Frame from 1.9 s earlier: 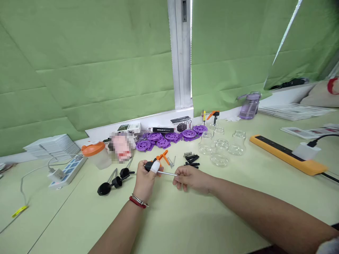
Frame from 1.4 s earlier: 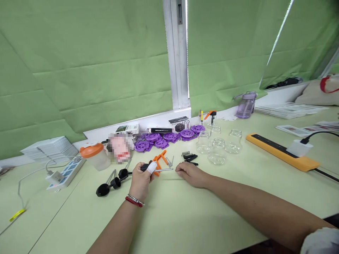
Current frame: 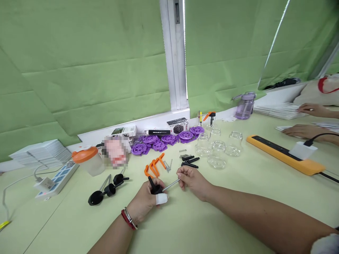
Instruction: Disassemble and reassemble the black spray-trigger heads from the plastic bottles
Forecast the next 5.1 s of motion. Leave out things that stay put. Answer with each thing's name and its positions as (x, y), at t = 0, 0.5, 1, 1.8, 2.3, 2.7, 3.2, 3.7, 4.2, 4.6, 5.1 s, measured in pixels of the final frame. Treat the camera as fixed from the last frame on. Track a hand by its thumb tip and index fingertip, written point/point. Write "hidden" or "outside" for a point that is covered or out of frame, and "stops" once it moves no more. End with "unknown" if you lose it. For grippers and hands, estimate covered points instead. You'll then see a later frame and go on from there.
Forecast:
left hand: (169, 197)/(165, 187) (162, 190)/(159, 186) stops
right hand: (177, 173)/(179, 176) (179, 176)/(180, 175) (178, 179)/(180, 176) (178, 177)/(181, 181) (178, 176)/(183, 183) (177, 174)/(182, 184) (177, 176)/(182, 183) (177, 181)/(180, 180) (178, 173)/(180, 181) (177, 180)/(181, 183) (177, 182)/(180, 181)

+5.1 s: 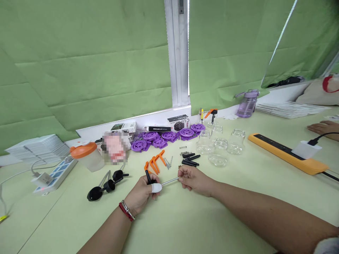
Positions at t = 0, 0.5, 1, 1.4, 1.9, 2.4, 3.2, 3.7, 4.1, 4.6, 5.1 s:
black spray head with metal tube: (155, 185) (155, 185) (156, 184) (155, 181) (149, 177) (135, 182) (136, 178) (131, 176) stops
black spray head with metal tube: (119, 175) (119, 175) (119, 175) (119, 175) (119, 175) (119, 175) (119, 175) (119, 175) (119, 175) (117, 175) (128, 170)
left hand: (163, 188)/(160, 184) (162, 188)/(160, 185) (162, 188)/(159, 185) (162, 181)/(149, 163) (152, 176)/(147, 171) (135, 170)/(131, 176) (133, 169)/(128, 170) (120, 182)/(120, 175) (114, 184)/(118, 177) (119, 177)/(119, 177) (130, 175)/(129, 161)
right hand: (178, 179)/(180, 179) (178, 175)/(180, 180) (179, 181)/(181, 182) (179, 176)/(181, 179) (181, 171)/(180, 178) (180, 173)/(179, 183) (180, 173)/(179, 184) (184, 173)/(182, 170) (183, 174)/(178, 168) (183, 174)/(180, 175) (181, 174)/(183, 177)

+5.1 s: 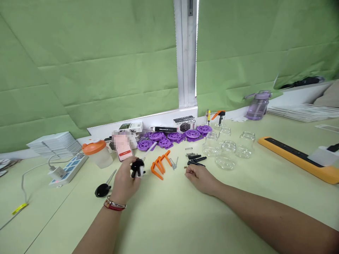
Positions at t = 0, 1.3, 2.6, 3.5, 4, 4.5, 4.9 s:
black spray head with metal tube: (138, 167) (164, 186) stops
left hand: (137, 172)/(137, 160) (152, 196)/(167, 189) stops

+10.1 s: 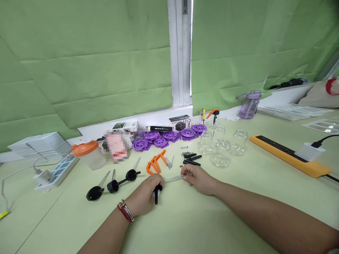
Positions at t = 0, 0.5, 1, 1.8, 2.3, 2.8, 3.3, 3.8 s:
black spray head with metal tube: (158, 187) (158, 187) (158, 187) (158, 187) (159, 187) (158, 187) (148, 172) (119, 166)
left hand: (148, 198)/(163, 189) (150, 198)/(162, 189) (150, 198)/(162, 189) (149, 198)/(162, 189) (149, 197)/(163, 189) (149, 197)/(163, 188) (144, 183)/(157, 169) (119, 171)/(122, 161)

